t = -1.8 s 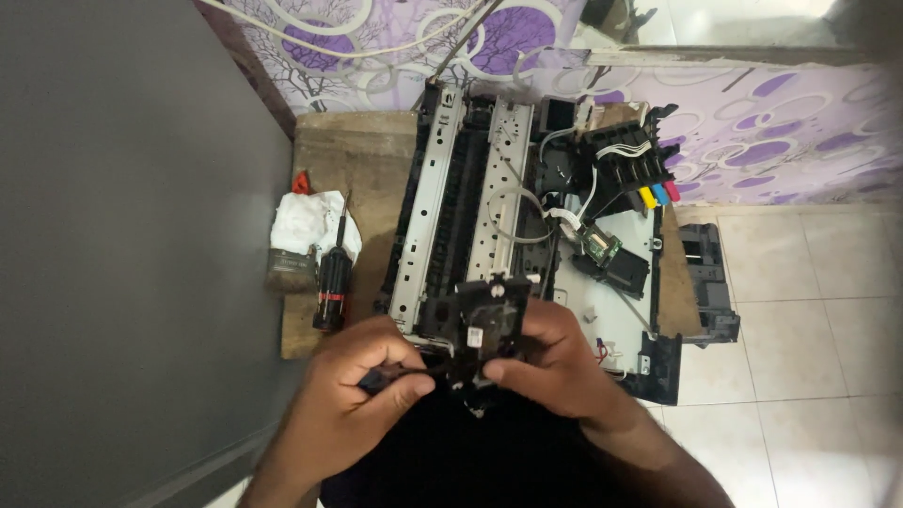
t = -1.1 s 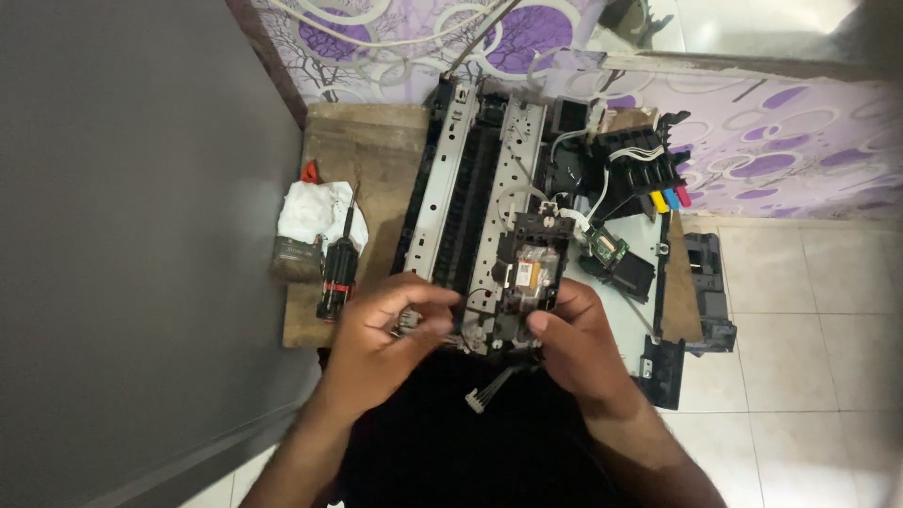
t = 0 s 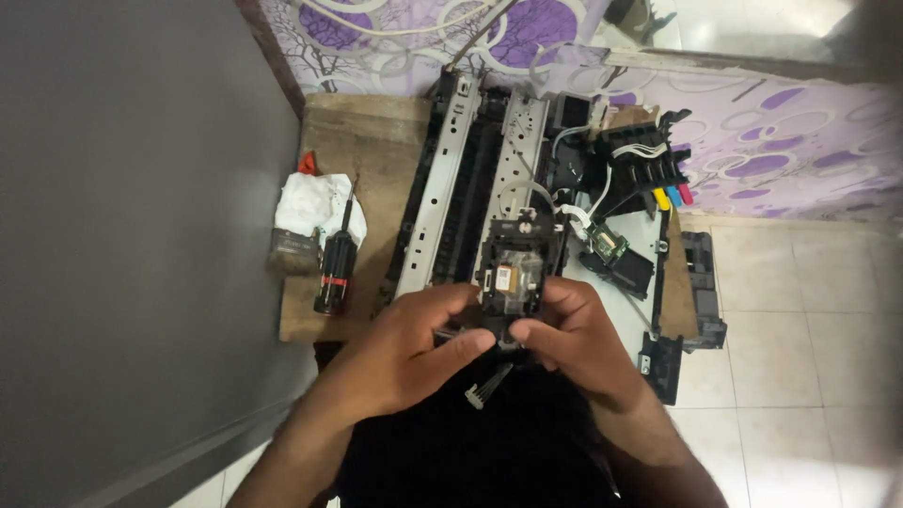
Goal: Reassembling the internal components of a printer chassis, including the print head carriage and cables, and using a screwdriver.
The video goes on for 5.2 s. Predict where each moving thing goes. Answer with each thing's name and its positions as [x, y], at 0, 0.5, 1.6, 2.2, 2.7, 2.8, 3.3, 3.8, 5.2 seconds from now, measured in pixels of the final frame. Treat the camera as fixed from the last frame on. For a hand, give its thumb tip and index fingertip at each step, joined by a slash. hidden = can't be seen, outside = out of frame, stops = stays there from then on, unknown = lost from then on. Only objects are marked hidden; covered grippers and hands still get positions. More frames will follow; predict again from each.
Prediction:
black print head carriage with cables: [514, 279] [505, 276] [504, 281] [534, 267] [532, 194] [518, 172] [482, 138] [485, 146] [489, 148]
left hand: [492, 330]/[498, 323] [484, 313]/[489, 327] [486, 326]/[468, 343] [512, 320]/[507, 318] [531, 264]/[518, 246] [513, 240]/[503, 222] [460, 227]/[446, 249] [462, 215]/[448, 245] [346, 257]/[332, 229]
right hand: [512, 325]/[498, 300] [517, 308]/[505, 313] [540, 328]/[533, 323] [510, 314]/[541, 312] [515, 247]/[539, 194] [505, 220]/[536, 160] [498, 169]/[504, 136] [490, 172]/[503, 126] [731, 304]/[748, 274]

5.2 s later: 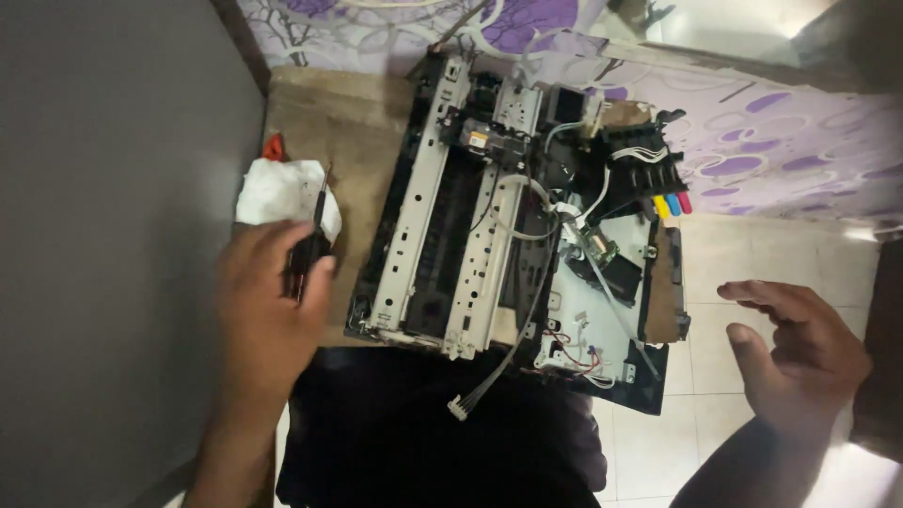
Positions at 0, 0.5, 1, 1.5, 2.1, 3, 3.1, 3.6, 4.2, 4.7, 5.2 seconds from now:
black print head carriage with cables: [488, 143] [501, 147] [488, 161] [485, 178] [476, 178] stops
black and red multi-bit screwdriver: [305, 260] [305, 260] [305, 260] [305, 260] [305, 260] [311, 246] [312, 247] [334, 348] [546, 499] [599, 451] [820, 177]
left hand: [324, 258]/[309, 228] [457, 160]/[491, 102] [456, 185]/[481, 133] [456, 201]/[483, 146] [310, 295]/[306, 256] [332, 251]/[298, 233] [338, 244]/[302, 240] [342, 328]/[356, 288] outside/[570, 319] [545, 421]/[542, 366] [411, 269]/[379, 242]
right hand: [729, 316]/[747, 287] [696, 314]/[704, 288] [675, 310]/[684, 287] [671, 308]/[680, 285] [727, 328]/[746, 332] [683, 310]/[686, 308] [685, 311]/[688, 311] [663, 350]/[674, 347] [580, 469]/[556, 416] [615, 425]/[613, 402] [775, 196]/[753, 179]

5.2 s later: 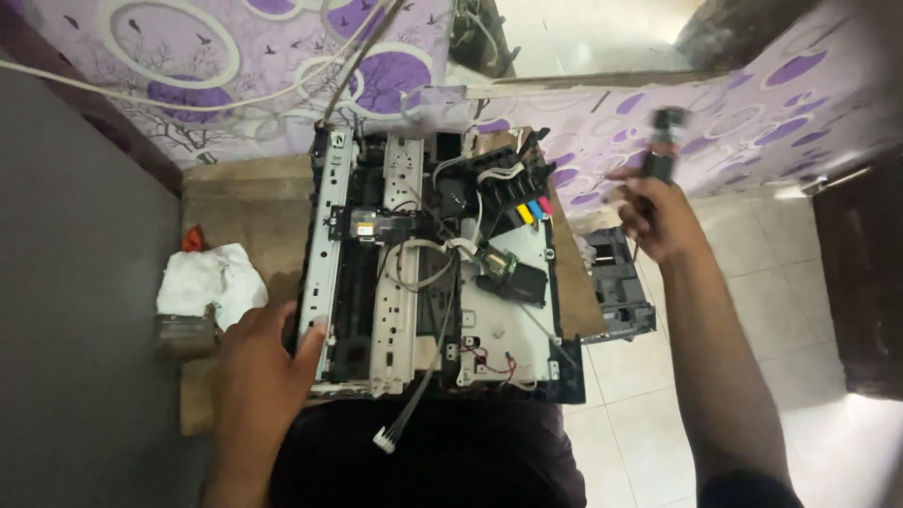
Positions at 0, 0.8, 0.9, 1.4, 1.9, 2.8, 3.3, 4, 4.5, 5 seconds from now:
black print head carriage with cables: [377, 227] [373, 229] [372, 229] [444, 244] [515, 231] [496, 200] [481, 208] [480, 201] [484, 202] [493, 230]
open printer chassis: [437, 265] [438, 269] [437, 269] [495, 298] [539, 307] [470, 268] [451, 276] [449, 269] [449, 270] [446, 289]
black and red multi-bit screwdriver: [659, 162] [561, 122] [558, 123] [655, 183] [738, 248] [678, 387] [654, 407] [628, 167] [609, 173] [633, 231]
left hand: [321, 325]/[291, 307] [298, 326]/[303, 316] [299, 326]/[305, 321] [360, 311]/[357, 303] [407, 256]/[411, 264] [277, 264]/[280, 228] [257, 348]/[223, 314] [331, 365]/[266, 346] [324, 352]/[258, 336] [290, 310]/[237, 288]
right hand: [631, 186]/[614, 175] [551, 139]/[543, 139] [548, 143]/[546, 142] [633, 196]/[639, 194] [717, 265]/[713, 249] [655, 417]/[647, 372] [635, 447]/[624, 392] [617, 166]/[607, 173] [607, 176]/[604, 188] [626, 229]/[621, 251]

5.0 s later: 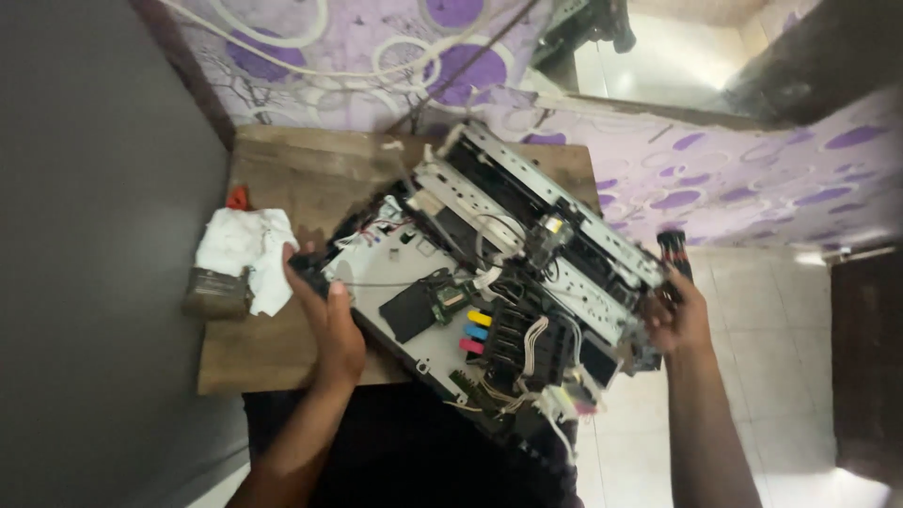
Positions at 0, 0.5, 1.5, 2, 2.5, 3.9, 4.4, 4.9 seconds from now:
black print head carriage with cables: [547, 238] [544, 248] [527, 260] [527, 260] [524, 261] [509, 249] stops
open printer chassis: [488, 289] [481, 270] [462, 267] [462, 267] [460, 274] [440, 253] stops
black and red multi-bit screwdriver: [676, 265] [672, 327] [650, 354] [654, 367] [648, 373] [644, 365] [618, 393] [620, 387]
left hand: [334, 282]/[284, 249] [311, 190]/[300, 159] [376, 202]/[379, 205] [295, 239]/[288, 203] [337, 266]/[320, 235] [324, 216]/[324, 188] stops
right hand: [670, 262]/[660, 283] [668, 332]/[657, 334] [649, 368]/[634, 375] [644, 386]/[637, 372] [636, 396]/[625, 372] [634, 393]/[618, 375] [600, 413]/[597, 390] [608, 405]/[600, 391]

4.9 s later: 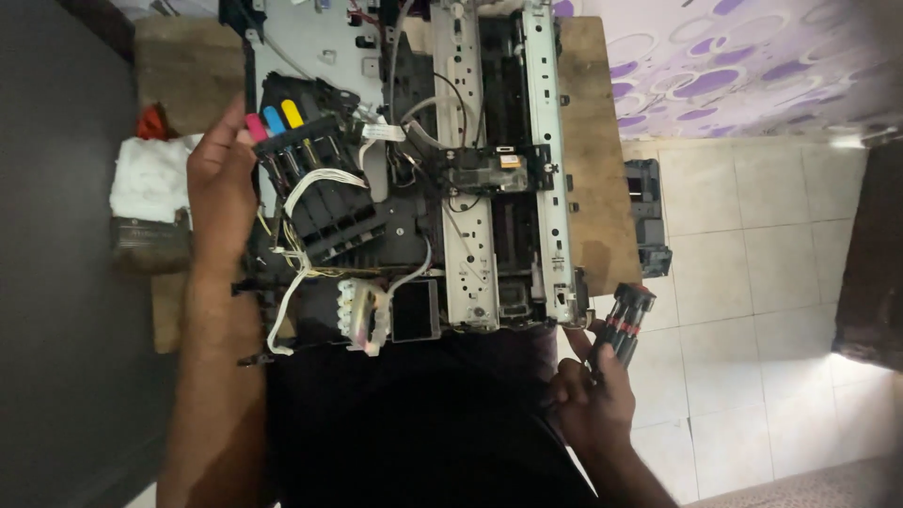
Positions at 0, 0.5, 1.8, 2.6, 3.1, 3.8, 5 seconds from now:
black and red multi-bit screwdriver: [619, 329] [627, 332] [699, 342] [668, 226] [631, 268] [563, 376] [545, 321]
left hand: [249, 144]/[248, 95] [250, 136]/[251, 95] [250, 141]/[265, 99] [444, 404]/[440, 348] [472, 346]/[477, 335] [564, 403]/[525, 358] [542, 375]/[510, 303]
right hand: [605, 348]/[597, 331] [611, 354]/[595, 332] [711, 367]/[670, 326] [663, 271]/[637, 201] [654, 300]/[582, 230] [609, 386]/[528, 294] [572, 365]/[577, 234]

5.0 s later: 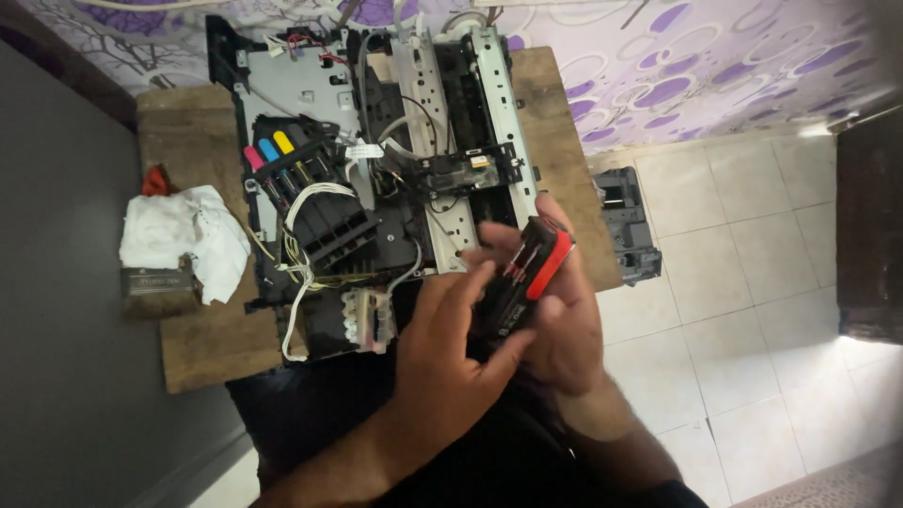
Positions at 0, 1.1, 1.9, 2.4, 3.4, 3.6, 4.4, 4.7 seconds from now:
black and red multi-bit screwdriver: [522, 279] [512, 289] [498, 283] [511, 301] [601, 317] [627, 301] [638, 299] [646, 296]
left hand: [530, 332]/[488, 268] [505, 326]/[485, 264] [457, 296]/[439, 261] [510, 313]/[486, 317] [509, 363]/[504, 368] [522, 382]/[518, 378] [529, 357]/[516, 408] [513, 363]/[504, 404]
right hand: [546, 303]/[541, 204] [484, 311]/[526, 226] [481, 306]/[522, 258] [485, 309]/[536, 271] [609, 318]/[640, 273] [645, 299]/[657, 259] [545, 378]/[531, 365] [520, 348]/[515, 345]

